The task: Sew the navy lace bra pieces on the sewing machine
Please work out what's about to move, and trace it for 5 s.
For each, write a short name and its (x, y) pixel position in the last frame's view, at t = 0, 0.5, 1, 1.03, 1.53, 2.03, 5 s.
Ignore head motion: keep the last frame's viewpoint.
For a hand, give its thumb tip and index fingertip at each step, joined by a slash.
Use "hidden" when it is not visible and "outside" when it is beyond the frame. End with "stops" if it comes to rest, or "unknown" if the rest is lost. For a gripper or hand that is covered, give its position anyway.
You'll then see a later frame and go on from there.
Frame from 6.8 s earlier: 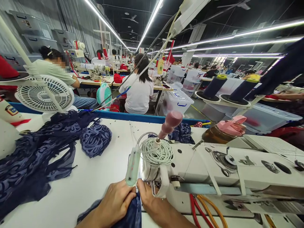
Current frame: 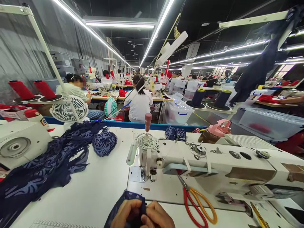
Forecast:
navy lace bra cup: hidden hidden (138, 217) (138, 217) (140, 217) (139, 217) (109, 144)

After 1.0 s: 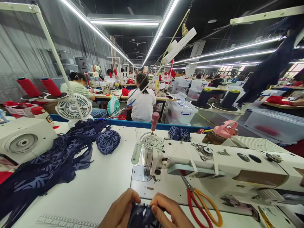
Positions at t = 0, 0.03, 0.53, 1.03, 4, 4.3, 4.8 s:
navy lace bra cup: (142, 217) (142, 216) (144, 217) (143, 217) (113, 143) stops
navy lace bra band with mesh wings: hidden hidden hidden hidden hidden (135, 202) (143, 199)
left hand: (134, 201)/(137, 206) (136, 201)/(139, 203) (141, 211)/(142, 207) (143, 211)/(141, 206) unknown

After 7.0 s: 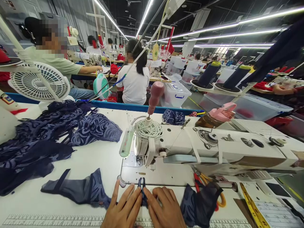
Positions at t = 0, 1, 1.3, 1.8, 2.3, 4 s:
navy lace bra band with mesh wings: (143, 196) (143, 191) (143, 190) (142, 191) (141, 192) (136, 196)
left hand: (147, 227)/(143, 195) (146, 214)/(143, 189) (144, 214)/(143, 191) (134, 186)/(137, 187) (131, 187)/(136, 193) (133, 196)/(133, 198)
right hand: (152, 199)/(145, 187) (152, 196)/(143, 186) (148, 196)/(142, 184) (151, 196)/(143, 187) (151, 193)/(147, 180) (134, 194)/(136, 183)

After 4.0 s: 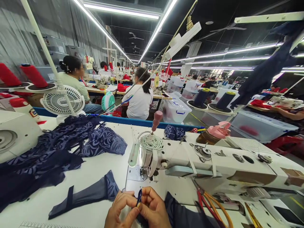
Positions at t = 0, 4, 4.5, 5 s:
navy lace bra band with mesh wings: (140, 208) (131, 206) (138, 206) (145, 206)
scissors with red and orange handles: (207, 203) hidden (196, 191) (196, 191)
left hand: (138, 207)/(137, 211) (132, 198)/(129, 203) unknown

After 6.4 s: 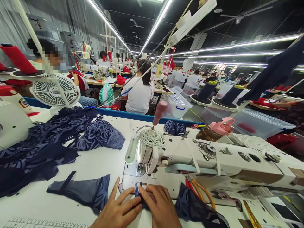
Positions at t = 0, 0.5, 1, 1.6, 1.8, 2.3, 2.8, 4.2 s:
navy lace bra band with mesh wings: (141, 199) (137, 198) (166, 189) (168, 186) (170, 186) (159, 201) (144, 207) (143, 201)
left hand: (134, 210)/(141, 206) (103, 205)/(108, 191) (131, 195)/(134, 183) (130, 187)/(141, 175) (130, 187)/(140, 175) (119, 190)/(132, 179) (143, 220)/(144, 203) (136, 203)/(142, 201)
right hand: (153, 203)/(140, 189) (143, 207)/(138, 203) (148, 191)/(142, 186) (149, 183)/(143, 181) (149, 183)/(144, 182) (158, 191)/(152, 187) (150, 209)/(142, 206) (150, 200)/(143, 198)

